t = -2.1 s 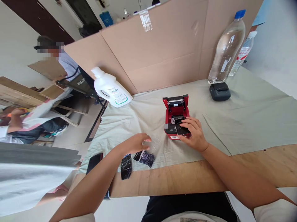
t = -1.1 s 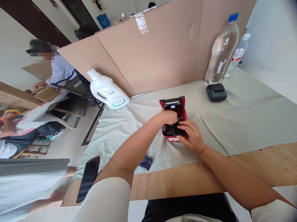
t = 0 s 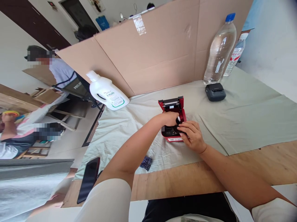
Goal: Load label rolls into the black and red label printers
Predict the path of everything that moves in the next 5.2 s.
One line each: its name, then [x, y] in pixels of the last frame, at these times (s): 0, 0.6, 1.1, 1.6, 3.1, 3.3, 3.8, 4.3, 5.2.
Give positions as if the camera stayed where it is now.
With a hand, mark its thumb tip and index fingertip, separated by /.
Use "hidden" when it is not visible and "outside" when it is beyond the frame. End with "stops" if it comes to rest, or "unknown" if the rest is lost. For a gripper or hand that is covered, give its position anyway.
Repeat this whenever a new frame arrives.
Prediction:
red label printer with black lid: [173, 120] [173, 120] [173, 120] [174, 122] [169, 123] [148, 112] [124, 109] stops
small black label printer: [215, 93] [215, 93] [215, 93] [215, 93] [215, 93] [215, 93] [215, 93] [215, 93] [184, 113]
left hand: [176, 125]/[177, 121] [169, 122]/[178, 118] [169, 119]/[177, 116] [166, 110]/[168, 103] unknown
right hand: [182, 132]/[177, 129] [181, 133]/[176, 129] [180, 133]/[176, 131] [177, 138]/[175, 134] [182, 128]/[179, 119] [176, 134]/[175, 123] [173, 138]/[170, 131] [171, 153]/[170, 138] [185, 119]/[187, 105]

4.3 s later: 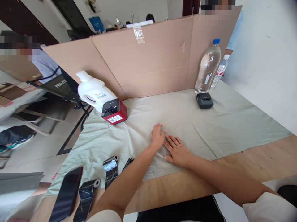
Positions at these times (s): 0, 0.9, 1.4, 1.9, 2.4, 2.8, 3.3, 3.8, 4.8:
small black label printer: [205, 101] [178, 119] [168, 136] [169, 138] [169, 138] [167, 136] stops
white label roll with black strip: hidden hidden hidden hidden hidden [169, 131] [169, 131] [171, 133] [114, 187]
left hand: [163, 131]/[162, 126] [168, 140]/[168, 133] [160, 139]/[162, 130] [161, 137]/[161, 127] [162, 138]/[160, 127] [162, 135]/[163, 130] [164, 131]/[166, 128] [173, 134]/[170, 134] [118, 185]/[119, 178]
right hand: [165, 159]/[164, 144] [178, 124]/[180, 111] [167, 140]/[169, 132] [172, 135]/[173, 125] [174, 135]/[175, 125] [174, 132]/[173, 128] stops

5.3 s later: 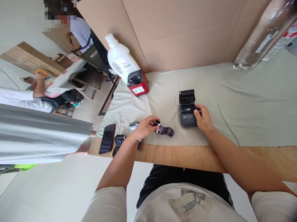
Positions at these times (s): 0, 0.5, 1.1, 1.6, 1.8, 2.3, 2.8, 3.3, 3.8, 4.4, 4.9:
red label printer with black lid: [138, 83] [138, 83] [138, 83] [138, 83] [138, 83] [138, 83] [138, 83] [138, 83] [138, 83] [137, 83] [172, 85]
small black label printer: [187, 111] [189, 110] [188, 110] [188, 110] [189, 112] [190, 114] [188, 112] [211, 88] [238, 76] [242, 78] [242, 78]
purple-black patterned label roll: [162, 129] [191, 112] [190, 112] [190, 113] [191, 113] hidden hidden hidden hidden hidden hidden
left hand: [159, 127]/[159, 122] [184, 110]/[182, 105] [182, 112]/[187, 110] [173, 101]/[174, 92] [174, 103]/[176, 94] [183, 110]/[187, 108] [184, 111]/[188, 112] [191, 118]/[190, 109] [190, 130]/[192, 117] [127, 82]/[129, 83] [164, 88]/[164, 84]
right hand: [195, 110]/[194, 105] [191, 115]/[194, 104] [195, 114]/[192, 110] [195, 116]/[192, 117] [190, 116]/[194, 115] [189, 117]/[191, 110] [179, 124]/[188, 112] [206, 97]/[213, 84] [229, 86]/[244, 74] [137, 91]/[141, 77] [175, 98]/[181, 80]

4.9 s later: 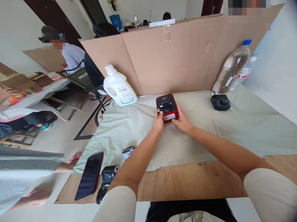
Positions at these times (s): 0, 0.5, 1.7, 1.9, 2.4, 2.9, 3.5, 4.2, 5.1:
red label printer with black lid: [167, 108] [185, 131] [184, 128] stops
black label roll with dark marbled strip: hidden hidden [186, 130] [186, 130] [186, 131] [182, 128] [148, 149] stops
black label roll with glossy marbled strip: [128, 152] [128, 152] [128, 152] [128, 152] [128, 152] [128, 152] [128, 152] [174, 150] [186, 132]
left hand: [161, 111]/[160, 107] [179, 138]/[174, 130] [178, 133]/[169, 117] [176, 133]/[176, 122] [189, 127]/[184, 127] [177, 130]/[175, 124] [132, 147]/[132, 140] [174, 143]/[173, 134] [186, 129]/[185, 127]
right hand: [171, 120]/[176, 104] [193, 156]/[203, 137] [191, 138]/[196, 124] [197, 138]/[195, 127] [200, 139]/[195, 126] [199, 138]/[195, 127] [198, 138]/[194, 128] [193, 139]/[194, 129] [189, 143]/[188, 138]

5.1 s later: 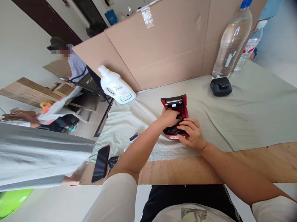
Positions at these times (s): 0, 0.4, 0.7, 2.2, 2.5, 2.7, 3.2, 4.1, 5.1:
red label printer with black lid: [175, 118] [176, 118] [176, 122] [177, 123] [165, 122] [142, 102] [138, 102] [130, 103] [130, 103]
small black label printer: [221, 87] [221, 87] [221, 87] [221, 87] [221, 87] [221, 87] [221, 87] [218, 85] [176, 130]
left hand: [179, 119]/[179, 117] [169, 105]/[171, 99] [164, 118]/[167, 108] [163, 126]/[165, 117] [152, 122]/[155, 116] [132, 103]/[135, 101] unknown
right hand: [178, 133]/[177, 129] [178, 134]/[178, 132] [179, 134]/[180, 133] [191, 119]/[184, 116] [181, 128]/[178, 117] [179, 130]/[177, 123] [177, 134]/[175, 129] [210, 92]/[219, 82] [173, 141]/[174, 130]

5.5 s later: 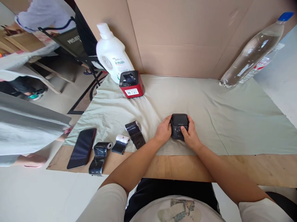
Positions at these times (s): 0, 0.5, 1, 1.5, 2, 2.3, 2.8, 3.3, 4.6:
small black label printer: [180, 126] [179, 126] [180, 126] [180, 126] [180, 125] [180, 122] [180, 122] [181, 123] [181, 118]
black label roll with dark marbled strip: [135, 133] [135, 133] [135, 133] [135, 133] [135, 133] [135, 133] [135, 133] [135, 133] [184, 133]
left hand: [171, 124]/[173, 116] [172, 124]/[174, 113] [172, 124]/[173, 114] [171, 125]/[173, 115] [172, 124]/[171, 117] [170, 121]/[173, 119] [182, 122]/[183, 124] [183, 120]/[183, 116] [178, 131]/[179, 122]
right hand: [182, 125]/[187, 115] [181, 126]/[187, 115] [185, 123]/[187, 117] [185, 126]/[186, 116] [189, 121]/[188, 121] [188, 122]/[188, 112] [188, 121]/[187, 114] [190, 120]/[188, 115] [185, 122]/[186, 116]

